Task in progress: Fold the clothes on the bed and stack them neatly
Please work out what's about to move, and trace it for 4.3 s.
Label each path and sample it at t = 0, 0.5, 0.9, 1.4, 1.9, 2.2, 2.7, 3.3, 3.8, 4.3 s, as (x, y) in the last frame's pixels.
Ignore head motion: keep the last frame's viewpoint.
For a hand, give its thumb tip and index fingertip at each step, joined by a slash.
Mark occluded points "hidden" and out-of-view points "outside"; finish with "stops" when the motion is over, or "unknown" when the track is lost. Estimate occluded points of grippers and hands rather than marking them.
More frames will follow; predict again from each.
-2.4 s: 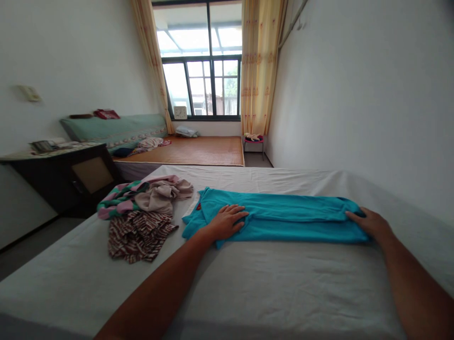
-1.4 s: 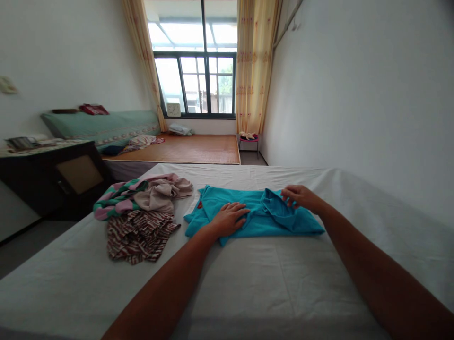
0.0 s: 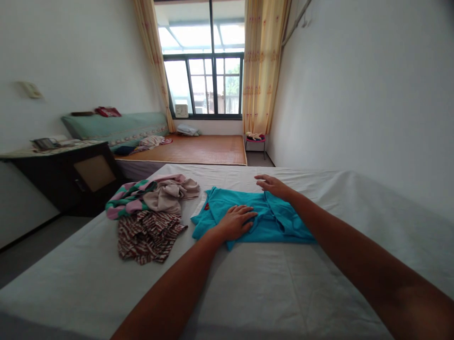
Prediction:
turquoise shirt: (257, 215) (257, 215) (257, 215) (257, 215) (263, 217) (253, 212) (228, 216) stops
left hand: (253, 224)/(259, 214) (254, 223)/(259, 214) (254, 224)/(260, 214) (254, 224)/(259, 214) (222, 195)/(225, 195) (208, 190)/(212, 193) (210, 192)/(209, 191) (225, 207)/(228, 199) (210, 201)/(211, 196) (209, 201)/(210, 197)
right hand: (258, 181)/(253, 178) (268, 226)/(264, 209) (280, 212)/(273, 200) (303, 207)/(304, 199) (307, 209)/(300, 209) (284, 190)/(278, 187) (210, 199)/(210, 192) (227, 214)/(224, 203) (243, 204)/(243, 197) (242, 205)/(243, 201)

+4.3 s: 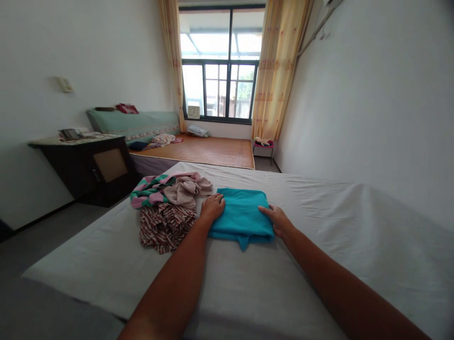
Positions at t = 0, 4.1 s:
turquoise shirt: (243, 214) outside
right hand: (258, 207)/(257, 203) (298, 231)/(288, 225)

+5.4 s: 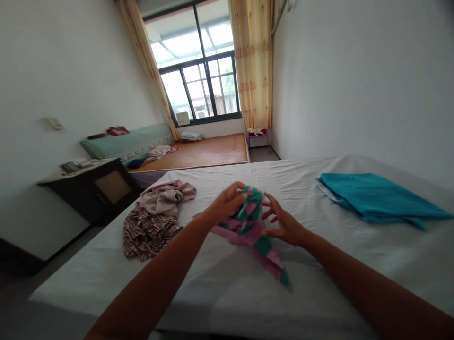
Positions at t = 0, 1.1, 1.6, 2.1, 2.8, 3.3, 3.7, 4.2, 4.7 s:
pink and green striped shirt: (247, 221) (256, 206) (257, 201) (248, 205) (245, 196) (244, 219) (247, 202) (249, 208) (247, 208)
left hand: (248, 199)/(248, 196) (238, 203)/(241, 204) (259, 230)/(262, 229) (202, 181)/(203, 182) (196, 207)/(198, 207) (195, 241)/(202, 239) (210, 202)/(209, 195) (203, 214)/(209, 213) (227, 213)/(234, 213)
right hand: (261, 232)/(262, 195) (300, 193)/(298, 187) (315, 185)/(309, 182) (304, 171)/(299, 159) (303, 210)/(290, 198) (295, 243)/(292, 245) (286, 198)/(285, 195) (294, 203)/(294, 208) (273, 211)/(273, 208)

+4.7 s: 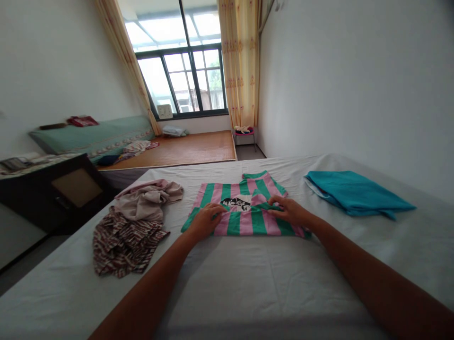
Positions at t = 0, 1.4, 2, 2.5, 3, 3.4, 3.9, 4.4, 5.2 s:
pink and green striped shirt: (243, 209) (246, 209) (245, 214) (244, 214) (243, 215) (243, 215) (243, 215) (243, 215) (226, 212)
left hand: (222, 215)/(229, 214) (248, 223)/(255, 214) (201, 198)/(205, 189) (205, 198)/(211, 197) (202, 201)/(204, 202) (222, 209)/(223, 199) (202, 202)/(200, 196) (199, 203)/(196, 197) (195, 193)/(200, 187)
right hand: (270, 211)/(269, 207) (257, 177)/(260, 177) (283, 190)/(281, 192) (281, 214)/(270, 211) (280, 196)/(277, 204) (264, 211)/(258, 200) (272, 203)/(268, 195) (272, 203)/(268, 196) (290, 189)/(285, 186)

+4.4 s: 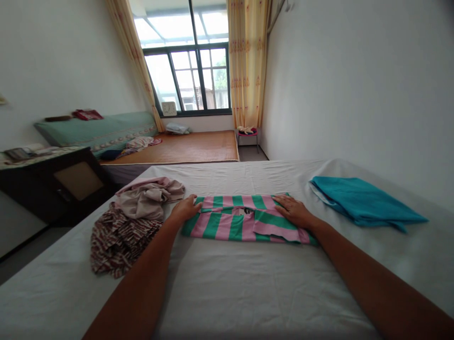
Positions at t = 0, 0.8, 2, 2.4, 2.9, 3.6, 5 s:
pink and green striped shirt: (245, 218) (229, 215) (253, 216) (252, 216) (315, 161) (366, 195) (366, 195)
beige shirt: (143, 200) (143, 200) (143, 200) (143, 200) (143, 200) (143, 200) (254, 179)
left hand: (201, 203)/(197, 197) (197, 193)/(202, 187) (242, 212)/(244, 203) (241, 212)/(244, 204) (232, 204)/(235, 200) (238, 216)/(241, 208) (254, 165)/(259, 158)
right hand: (276, 208)/(272, 199) (295, 193)/(290, 190) (265, 208)/(271, 194) (261, 205)/(264, 195) (327, 161)/(332, 157) (337, 199)/(335, 188) (295, 200)/(280, 201)

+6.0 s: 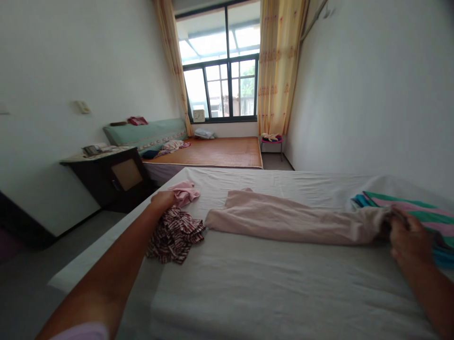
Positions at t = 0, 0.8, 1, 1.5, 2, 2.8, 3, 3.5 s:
beige shirt: (298, 221) (298, 218) (295, 234) (288, 251) (280, 256) (314, 265) (313, 277) (286, 174)
left hand: (185, 195)/(178, 193) (232, 190)/(235, 190) (228, 259)/(236, 260) (224, 306)/(228, 309) (225, 272)/(224, 274) (214, 220)/(218, 217) (226, 267)/(232, 252) unknown
right hand: (391, 214)/(395, 207) (414, 219)/(414, 214) (422, 224)/(421, 215) (347, 227)/(342, 216) (380, 239)/(381, 238) outside/(427, 253) outside/(411, 278) (377, 132)/(378, 129)

